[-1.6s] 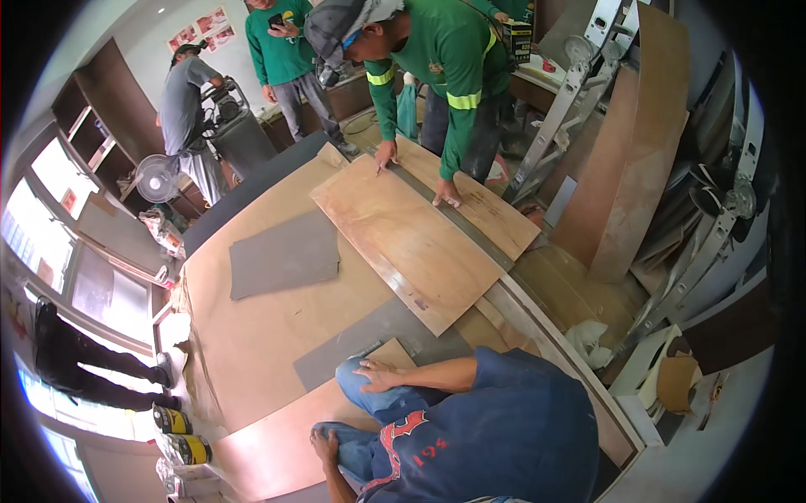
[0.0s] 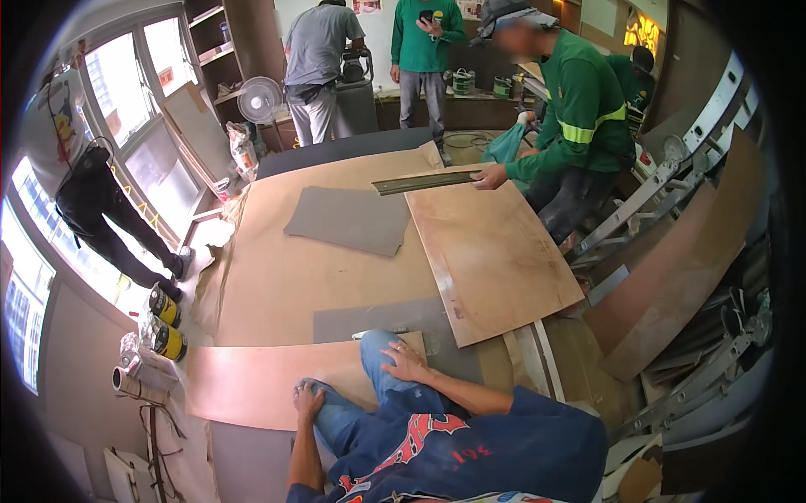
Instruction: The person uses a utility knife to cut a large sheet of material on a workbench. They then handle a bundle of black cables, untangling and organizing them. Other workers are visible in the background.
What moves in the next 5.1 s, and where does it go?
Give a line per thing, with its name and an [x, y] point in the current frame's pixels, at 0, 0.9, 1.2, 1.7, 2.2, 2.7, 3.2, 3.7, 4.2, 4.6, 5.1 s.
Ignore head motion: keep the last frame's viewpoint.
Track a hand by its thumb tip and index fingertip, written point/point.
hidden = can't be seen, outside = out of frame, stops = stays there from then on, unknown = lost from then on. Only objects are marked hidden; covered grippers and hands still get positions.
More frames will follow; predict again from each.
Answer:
left hand: [324, 391]/[313, 382] [288, 341]/[279, 329] [234, 330]/[230, 322] [291, 431]/[291, 430] [313, 378]/[309, 371] [313, 393]/[308, 386] [326, 396]/[318, 390] [322, 396]/[316, 390] [321, 391]/[314, 386] stops
right hand: [383, 368]/[383, 351] [383, 348]/[382, 329] [415, 370]/[416, 353] [460, 330]/[463, 319] [475, 328]/[475, 311] [439, 374]/[437, 360] [412, 365]/[415, 349] [383, 370]/[395, 340] [381, 368]/[393, 339] stops

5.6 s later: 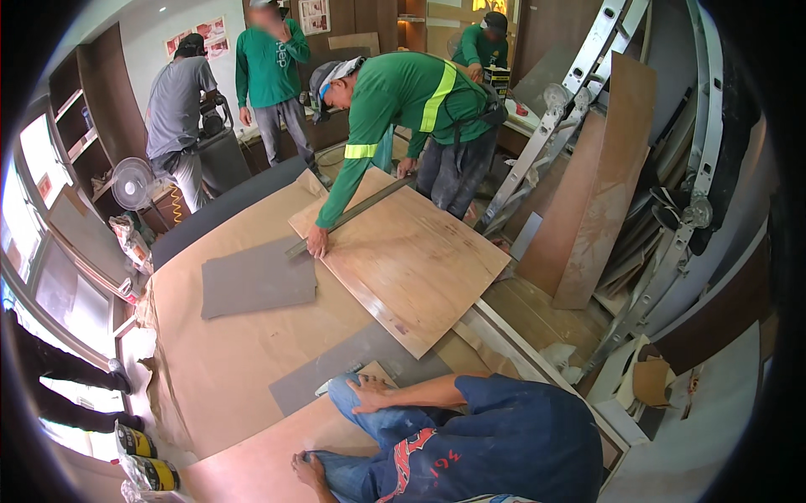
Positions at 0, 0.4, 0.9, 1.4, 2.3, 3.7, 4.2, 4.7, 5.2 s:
small gray laminate sheets: [259, 278] [259, 278] [259, 278] [259, 278] [259, 278] [253, 324] [277, 326] [314, 244] [305, 282]
left hand: [313, 456]/[304, 454] [314, 455]/[305, 454] [315, 456]/[306, 453] [316, 455]/[306, 454] [319, 461]/[309, 459] [317, 464]/[312, 462] [296, 413]/[294, 405] [280, 374]/[296, 346] [283, 376]/[289, 357]
right hand: [356, 412]/[350, 379] [356, 412]/[351, 379] [357, 411]/[352, 379] [358, 411]/[353, 379] [326, 340]/[332, 334] [273, 350]/[276, 352] [327, 350]/[321, 343] [428, 353]/[411, 331] [422, 363]/[407, 341]

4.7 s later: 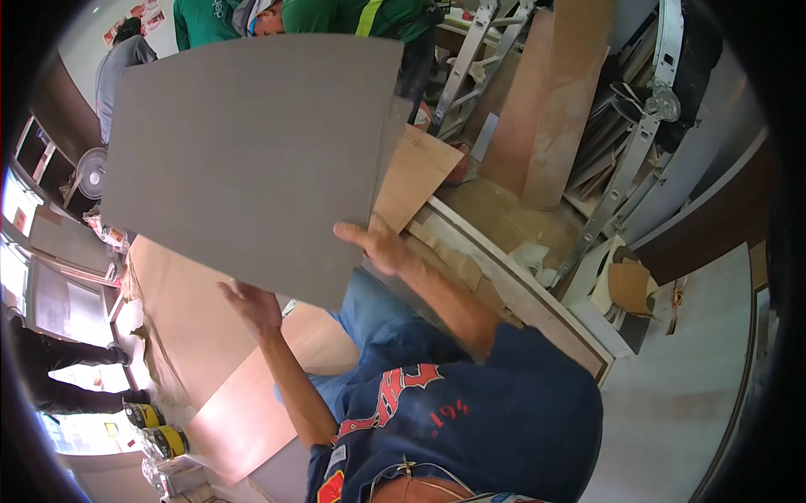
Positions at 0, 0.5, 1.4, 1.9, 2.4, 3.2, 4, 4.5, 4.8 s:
small gray laminate sheets: [249, 157] [247, 195] [255, 91] [313, 58] outside outside hidden hidden outside
left hand: [223, 282]/[239, 255] [229, 286]/[235, 267] [179, 187]/[192, 169] [191, 116]/[211, 104] [313, 159]/[315, 156] [343, 318]/[360, 313] [321, 300]/[332, 310] [304, 307]/[315, 317] [321, 319]/[327, 323]
right hand: [341, 230]/[330, 214] [345, 246]/[334, 229] [348, 187]/[338, 173] [386, 134]/[377, 125] outside outside unknown

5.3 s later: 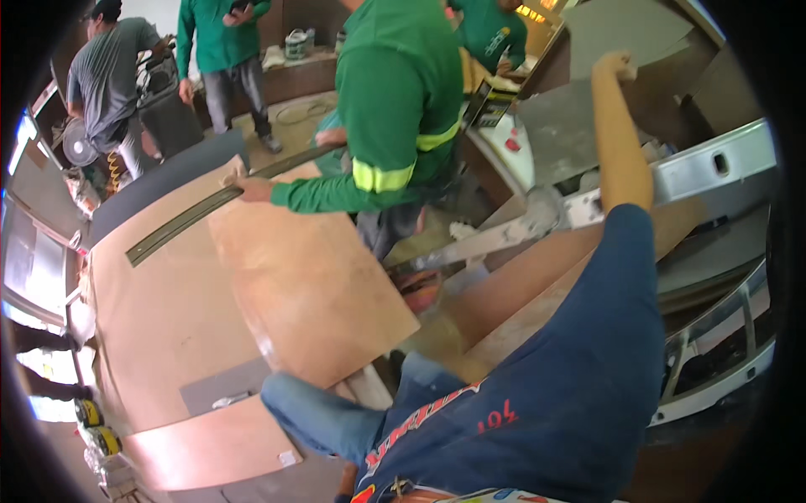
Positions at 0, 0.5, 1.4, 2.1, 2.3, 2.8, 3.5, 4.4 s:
small gray laminate sheets: [623, 34] [619, 71] [586, 70] [584, 95] hidden hidden hidden hidden
left hand: [339, 442]/[334, 439] [311, 468]/[303, 461] [386, 455]/[381, 455] [378, 438]/[375, 438] [406, 434]/[402, 433] [429, 421]/[422, 422] [376, 479]/[375, 476] [315, 459]/[313, 460]
right hand: [630, 57]/[625, 65] [624, 91]/[616, 97] [572, 88]/[576, 85] [470, 166]/[466, 156] [453, 171]/[448, 161] [523, 165]/[519, 143] [316, 409]/[300, 413] [320, 444]/[310, 446]

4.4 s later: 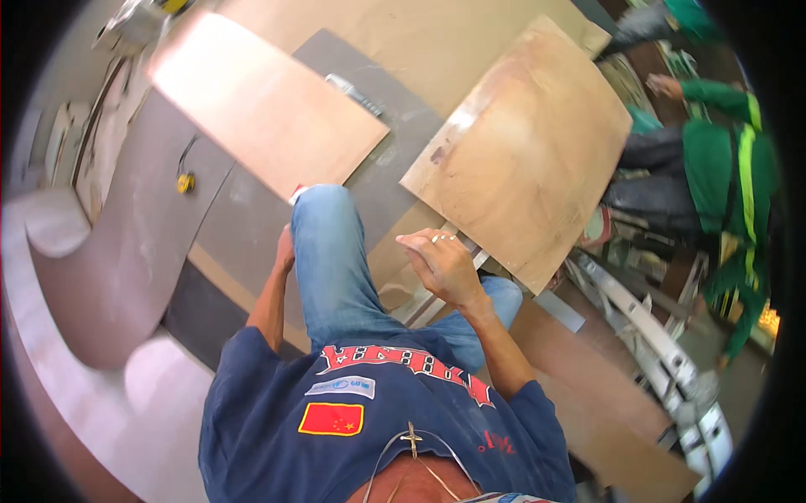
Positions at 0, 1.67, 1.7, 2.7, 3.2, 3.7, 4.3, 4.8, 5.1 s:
yellow tape measure: [185, 184] [185, 184] [185, 184] [185, 184] [188, 183] [182, 185] [322, 125] [398, 219] [385, 216]
gray-green utility knife: [354, 94] [354, 94] [354, 94] [354, 94] [354, 94] [350, 93] [351, 98] [388, 192] [368, 197]
left hand: [309, 233]/[303, 229] [312, 208]/[304, 206] [313, 209]/[306, 207] [218, 190]/[207, 188] [198, 187]/[187, 175] [193, 188]/[182, 183] [330, 128]/[340, 123] [407, 178]/[413, 180] [393, 186]/[394, 180]
right hand: [410, 255]/[402, 242] [316, 346]/[320, 334] [330, 319]/[334, 305] [387, 249]/[387, 235] [383, 148]/[388, 136] [371, 116]/[379, 107] [357, 137]/[366, 126] [391, 220]/[403, 200] [421, 241]/[431, 226]

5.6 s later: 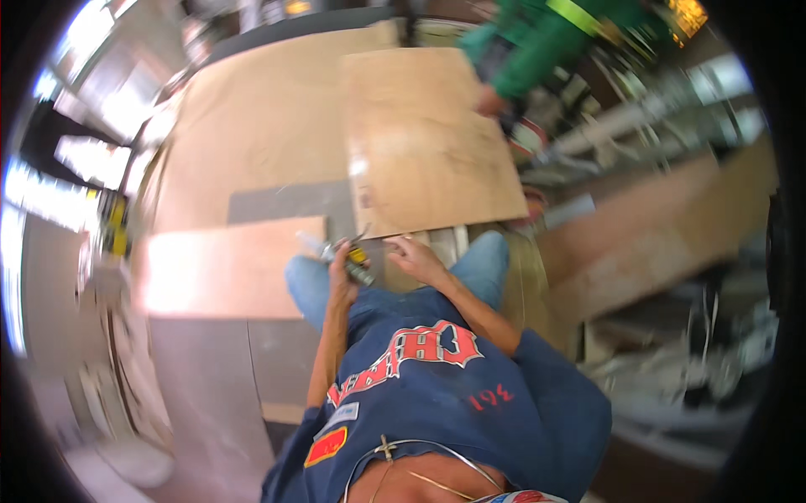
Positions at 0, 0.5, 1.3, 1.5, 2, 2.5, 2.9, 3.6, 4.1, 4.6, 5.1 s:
yellow tape measure: [358, 255] [375, 253] [354, 258] [320, 299] outside hidden hidden hidden hidden hidden hidden
gray-green utility knife: [338, 258] [351, 251] [338, 281] [309, 336] outside hidden hidden hidden hidden hidden hidden
left hand: [347, 244]/[348, 240] [363, 242]/[365, 240] [343, 253]/[330, 260] [305, 305]/[291, 308] outside unknown
right hand: [392, 256]/[389, 240] [470, 234]/[473, 221] [414, 260]/[401, 258] [425, 253]/[413, 255] [363, 217]/[358, 219] [324, 284]/[316, 286] [313, 247]/[314, 245] [370, 191]/[382, 199] [138, 188]/[145, 193] [129, 176]/[138, 179] [122, 224]/[132, 226]

